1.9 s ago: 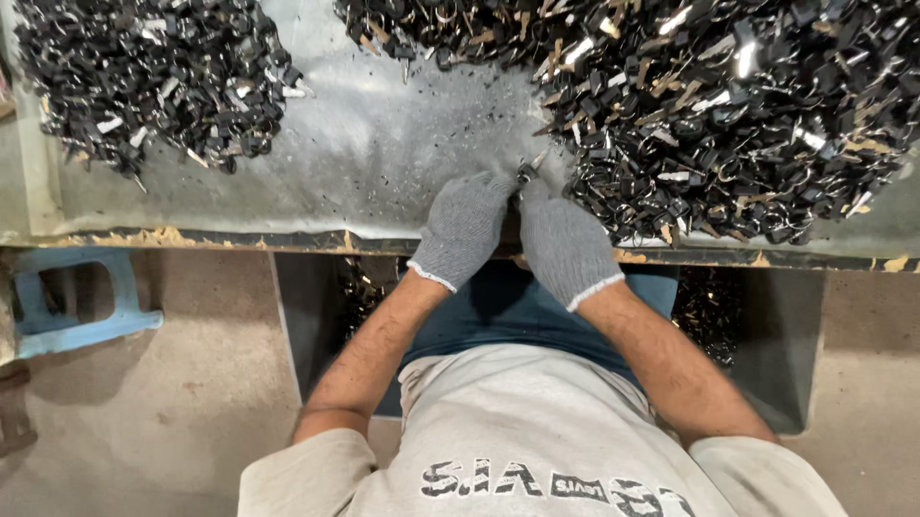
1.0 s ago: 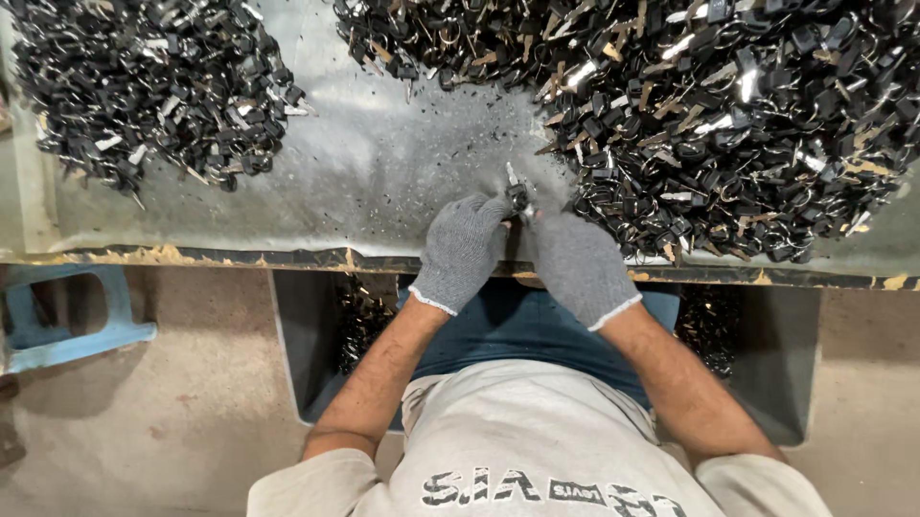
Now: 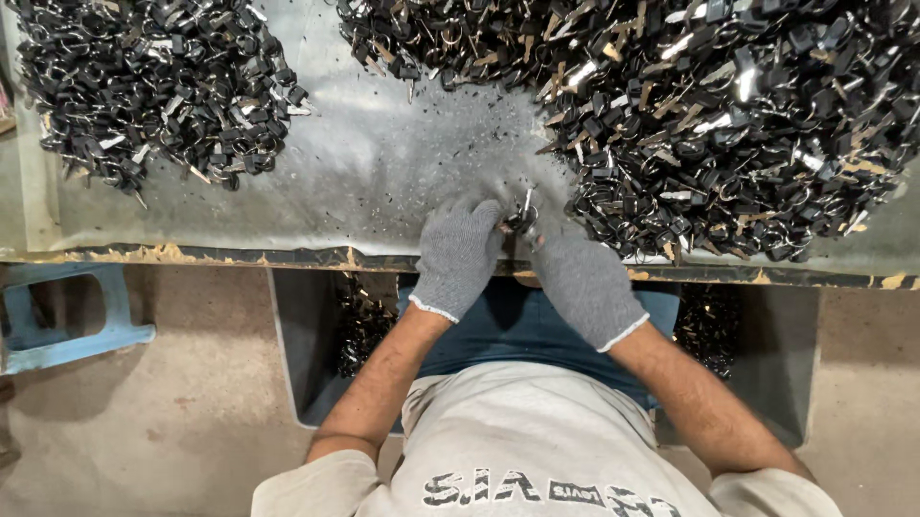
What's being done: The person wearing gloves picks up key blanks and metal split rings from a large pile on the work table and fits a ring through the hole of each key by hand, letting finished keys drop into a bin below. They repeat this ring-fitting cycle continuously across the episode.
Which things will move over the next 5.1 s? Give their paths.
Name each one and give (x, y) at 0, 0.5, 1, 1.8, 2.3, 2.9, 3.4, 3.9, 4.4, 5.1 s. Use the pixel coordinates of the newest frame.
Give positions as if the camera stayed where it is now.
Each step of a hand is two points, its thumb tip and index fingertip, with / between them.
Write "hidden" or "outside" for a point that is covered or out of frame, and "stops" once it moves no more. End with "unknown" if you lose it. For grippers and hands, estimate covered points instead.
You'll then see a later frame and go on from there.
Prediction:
black-headed keys on ring: (520, 215) (522, 218) (522, 217) (514, 211) (519, 217) (301, 105) stops
black-headed keys on ring: hidden hidden hidden hidden hidden hidden (536, 218) (526, 203) stops
left hand: (494, 233)/(496, 213) (502, 238)/(517, 213) (510, 212)/(514, 163) (494, 235)/(501, 217) (503, 248)/(501, 240) (512, 149)/(519, 126) (527, 217)/(536, 193) (500, 224)/(505, 200) (499, 216)/(503, 191) (503, 221)/(507, 204)
right hand: (543, 252)/(549, 218) (514, 265)/(523, 262) (516, 258)/(531, 248) (526, 233)/(534, 198) (518, 262)/(529, 250) (532, 251)/(539, 199) (549, 245)/(561, 228) (531, 232)/(542, 221) (523, 252)/(534, 229) (525, 255)/(545, 216)

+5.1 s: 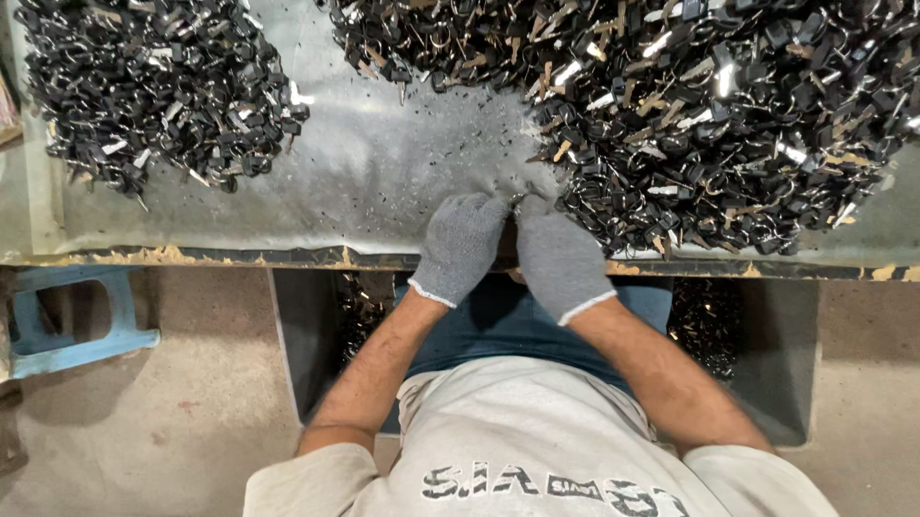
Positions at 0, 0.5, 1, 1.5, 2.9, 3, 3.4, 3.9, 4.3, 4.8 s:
left hand: (498, 220)/(502, 204) (492, 223)/(493, 184) (498, 223)/(507, 201) (500, 228)/(494, 212) (513, 200)/(521, 175) (509, 211)/(513, 189) (497, 226)/(500, 206) (501, 231)/(491, 220) (502, 236)/(497, 222) (506, 237)/(497, 226)
right hand: (520, 254)/(539, 215) (529, 225)/(539, 193) (516, 265)/(530, 249) (533, 238)/(538, 215) (511, 269)/(521, 244) (534, 242)/(543, 239) (535, 228)/(545, 220) (536, 252)/(542, 236) (526, 235)/(536, 230) (539, 257)/(540, 241)

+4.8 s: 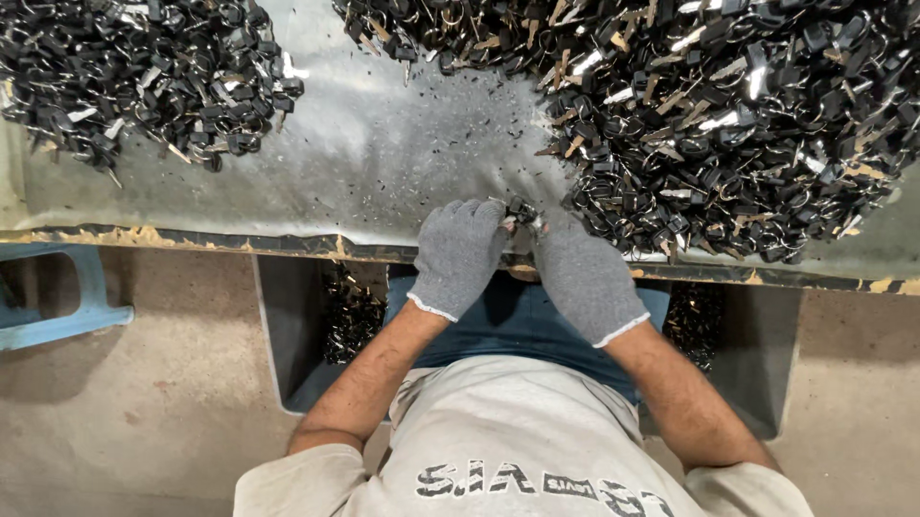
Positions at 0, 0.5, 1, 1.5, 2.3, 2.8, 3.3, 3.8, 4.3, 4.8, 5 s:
black-headed keys on ring: (520, 213) (521, 212) (280, 130) stops
black-headed keys on ring: hidden hidden hidden (507, 183) (517, 201) (514, 210) (506, 196) (515, 200) (517, 196) (524, 187) (520, 199)
left hand: (505, 230)/(497, 218) (504, 231)/(501, 222) (536, 151)/(539, 123) (495, 212)/(496, 170) (497, 221)/(501, 201) (493, 226)/(491, 215) (496, 193)/(499, 160) (498, 219)/(500, 197) (500, 212)/(499, 195) (501, 218)/(503, 191) (491, 221)/(491, 185)
right hand: (538, 252)/(540, 236) (541, 235)/(556, 224) (517, 262)/(542, 221) (535, 248)/(551, 223) (530, 235)/(542, 214) (533, 239)/(538, 229) (505, 262)/(519, 242) (523, 235)/(540, 228) (530, 237)/(546, 221) (531, 224)/(546, 208) (532, 238)/(540, 199)

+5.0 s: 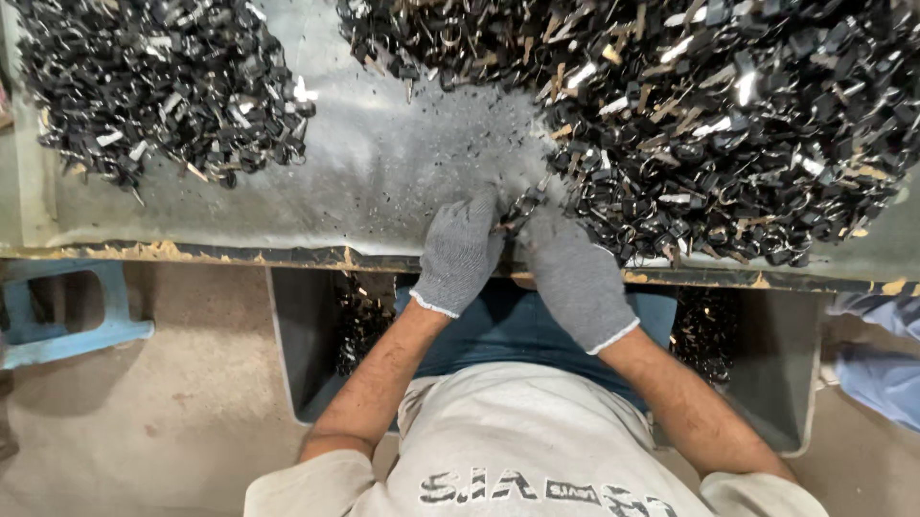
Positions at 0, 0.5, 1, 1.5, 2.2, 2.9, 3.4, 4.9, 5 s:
black-headed keys on ring: (523, 208) (528, 202) (529, 214) (335, 112) stops
black-headed keys on ring: hidden hidden hidden hidden (519, 191) (499, 195) (525, 193) (519, 208) (518, 207)
left hand: (496, 230)/(495, 196) (504, 234)/(500, 210) (508, 245)/(507, 233) (499, 179)/(496, 167) (497, 181)/(507, 167) (490, 218)/(487, 185) (497, 227)/(502, 200) (506, 247)/(502, 239) (508, 250)/(498, 244)
right hand: (536, 246)/(543, 208) (525, 237)/(536, 223) (530, 251)/(542, 244) (538, 245)/(557, 213) (525, 250)/(533, 188) (535, 242)/(554, 223) (525, 254)/(538, 224) (526, 253)/(537, 212) (520, 256)/(524, 241)

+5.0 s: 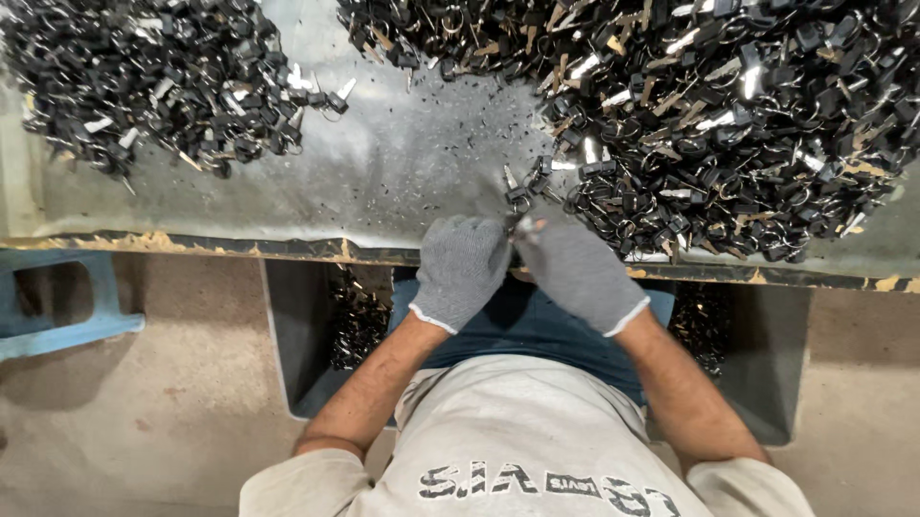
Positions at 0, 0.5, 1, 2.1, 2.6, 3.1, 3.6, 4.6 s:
black-headed keys on ring: (517, 201) (521, 207) (520, 204) (524, 205) (527, 217) (402, 180) (289, 154) (289, 154)
black-headed keys on ring: (540, 172) (540, 172) (540, 172) (540, 172) (540, 172) (540, 172) (533, 197) (525, 191)
left hand: (507, 244)/(497, 238) (510, 223)/(512, 196) (505, 224)/(506, 208) (504, 231)/(511, 203) (504, 243)/(506, 227) (463, 210)/(454, 206) (521, 213)/(524, 194) (500, 235)/(507, 201)
right hand: (518, 250)/(523, 235) (540, 239)/(563, 213) (532, 230)/(541, 212) (510, 266)/(514, 243) (539, 243)/(552, 198) (537, 251)/(555, 223) (540, 254)/(559, 209) (509, 262)/(516, 240)

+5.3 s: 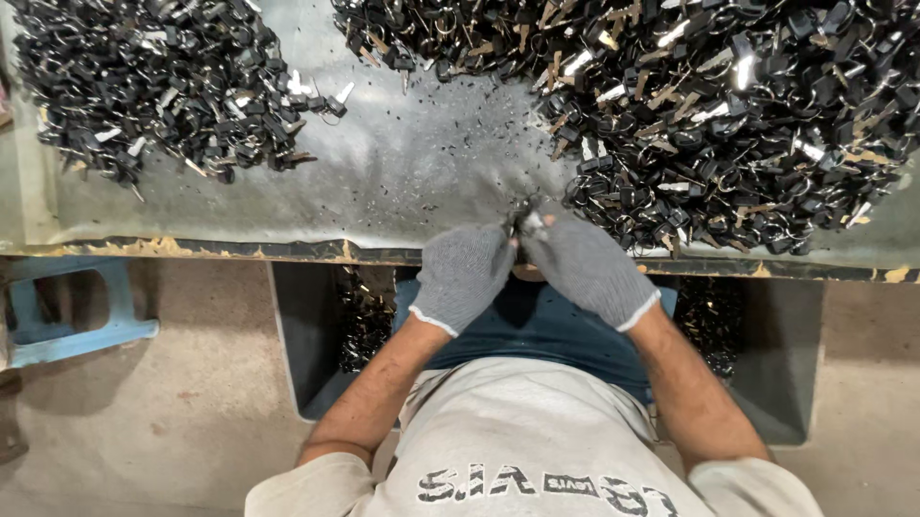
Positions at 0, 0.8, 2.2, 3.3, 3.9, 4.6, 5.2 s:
black-headed keys on ring: (520, 214) (522, 196) (521, 199) (519, 201) (525, 200) (521, 211) (289, 135)
left hand: (509, 247)/(496, 247) (505, 224)/(503, 202) (499, 232)/(504, 215) (499, 237)/(509, 208) (501, 236)/(502, 218) (498, 242)/(507, 215) (567, 138)/(569, 101)
right hand: (523, 240)/(531, 242) (532, 240)/(542, 203) (537, 241)/(547, 232) (544, 248)/(545, 209) (527, 248)/(546, 214) (510, 263)/(522, 247) (530, 253)/(543, 228)

